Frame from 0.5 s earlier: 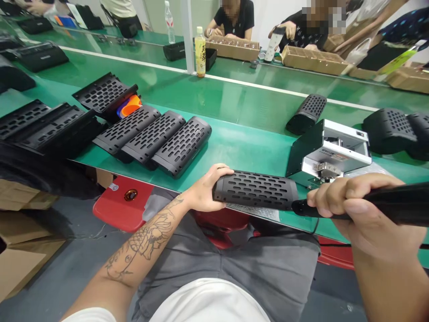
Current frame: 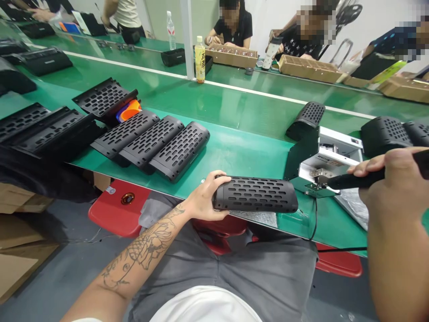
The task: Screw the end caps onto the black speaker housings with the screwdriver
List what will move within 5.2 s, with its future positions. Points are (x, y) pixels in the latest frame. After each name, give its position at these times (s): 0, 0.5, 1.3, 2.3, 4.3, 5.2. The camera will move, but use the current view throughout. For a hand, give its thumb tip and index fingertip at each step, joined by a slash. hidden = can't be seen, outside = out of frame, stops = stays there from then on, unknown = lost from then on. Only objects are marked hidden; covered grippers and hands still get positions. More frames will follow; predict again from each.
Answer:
black electric screwdriver: (379, 174) (339, 218) (321, 201) (323, 218) (407, 215) (376, 198)
left hand: (225, 212)/(231, 179) (229, 214)/(231, 179) (230, 214)/(233, 179) (236, 216)/(234, 182) (266, 211)/(274, 176) (266, 210)/(274, 176)
right hand: (383, 149)/(389, 162) (351, 220)/(343, 204) (282, 201)/(293, 204) (384, 224)/(352, 199) outside (334, 196)/(342, 202)

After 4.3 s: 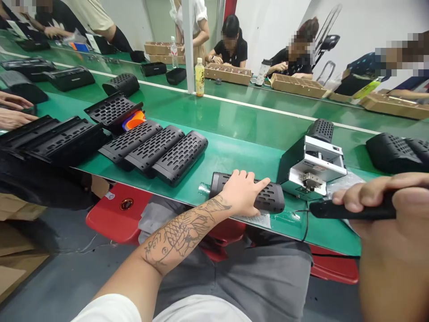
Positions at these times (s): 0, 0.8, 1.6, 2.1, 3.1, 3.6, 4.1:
black electric screwdriver: (369, 207) (341, 192) (353, 173) (307, 196) (310, 184) (353, 171) hidden
left hand: (260, 214)/(267, 180) (260, 212)/(267, 180) (259, 187)/(253, 174) (249, 184)/(239, 183) (248, 183)/(240, 184) (242, 182)/(241, 180) (230, 182)/(232, 181)
right hand: (393, 187)/(388, 190) (310, 191)/(318, 198) (345, 155)/(353, 167) (309, 192)/(308, 184) (277, 187)/(284, 187) (344, 151)/(354, 162) unknown

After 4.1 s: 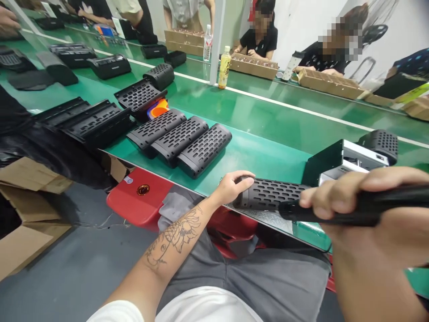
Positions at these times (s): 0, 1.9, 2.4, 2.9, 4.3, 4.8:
black electric screwdriver: hidden outside hidden hidden (404, 218) (410, 187)
black perforated speaker housing: (273, 196) (294, 111) (306, 126) stops
black perforated speaker housing: (205, 148) (205, 148) (208, 147) (276, 196) stops
left hand: (255, 181)/(255, 180) (290, 129)/(270, 117) (214, 164)/(213, 135) (264, 208)/(294, 193) (266, 206)/(296, 193) (280, 187)/(280, 172)

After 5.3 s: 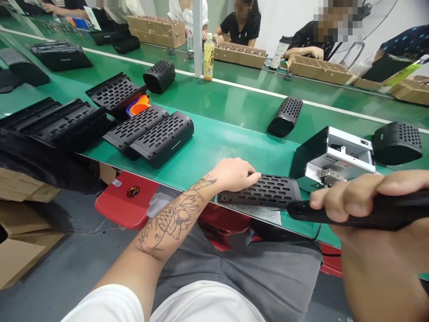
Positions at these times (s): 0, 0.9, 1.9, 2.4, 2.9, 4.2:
black electric screwdriver: (362, 211) (330, 189) (297, 183) (278, 179) (304, 173) (393, 214)
black perforated speaker housing: (260, 191) (251, 192) (259, 192) (240, 196) (239, 197) (265, 187)
left hand: (260, 175)/(253, 181) (262, 174)/(252, 183) (262, 174)/(251, 183) (256, 181)/(251, 186) (255, 182)/(249, 186) (259, 204)/(272, 172)
right hand: outside/(376, 194) (303, 198)/(300, 188) unknown

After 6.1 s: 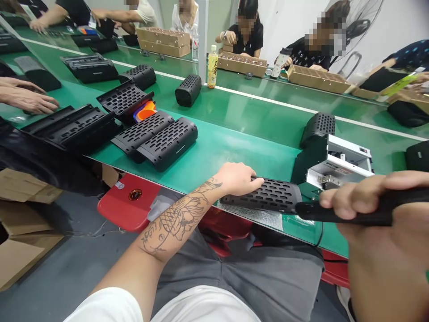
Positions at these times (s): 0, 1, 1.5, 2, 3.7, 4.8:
black electric screwdriver: (365, 209) (346, 189) (387, 177) (330, 207) (390, 180) hidden
black perforated speaker housing: (261, 194) (258, 194) (263, 195) (260, 195) (253, 156) (276, 118)
black perforated speaker housing: (188, 89) (188, 89) (188, 89) (188, 89) (188, 89) (207, 69)
left hand: (264, 180)/(253, 183) (266, 179)/(253, 185) (264, 181)/(252, 186) (259, 192)/(256, 178) (235, 177)/(236, 149) (211, 88)/(204, 91)
right hand: (412, 212)/(374, 190) (306, 193)/(308, 190) (399, 160)/(401, 165) (331, 210)/(315, 192) (378, 165)/(394, 173) unknown

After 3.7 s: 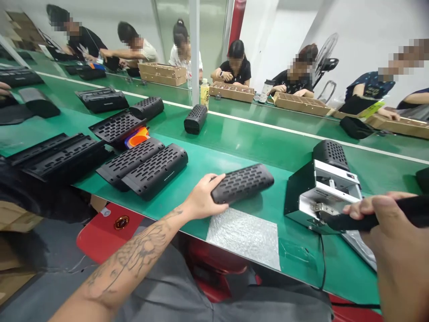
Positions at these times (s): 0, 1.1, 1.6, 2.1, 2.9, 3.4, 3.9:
black electric screwdriver: (379, 216) hidden hidden (393, 305) hidden hidden (333, 274)
black perforated speaker housing: (242, 183) (264, 143) stops
black perforated speaker housing: (196, 119) (195, 112) (250, 231) (255, 241) (254, 238) (252, 233) (248, 235)
left hand: (226, 206)/(226, 175) (202, 117)/(195, 119) (216, 235)/(237, 206) (221, 242)/(244, 220) (222, 244)/(243, 219) (228, 254)/(223, 200) (230, 251)/(225, 201)

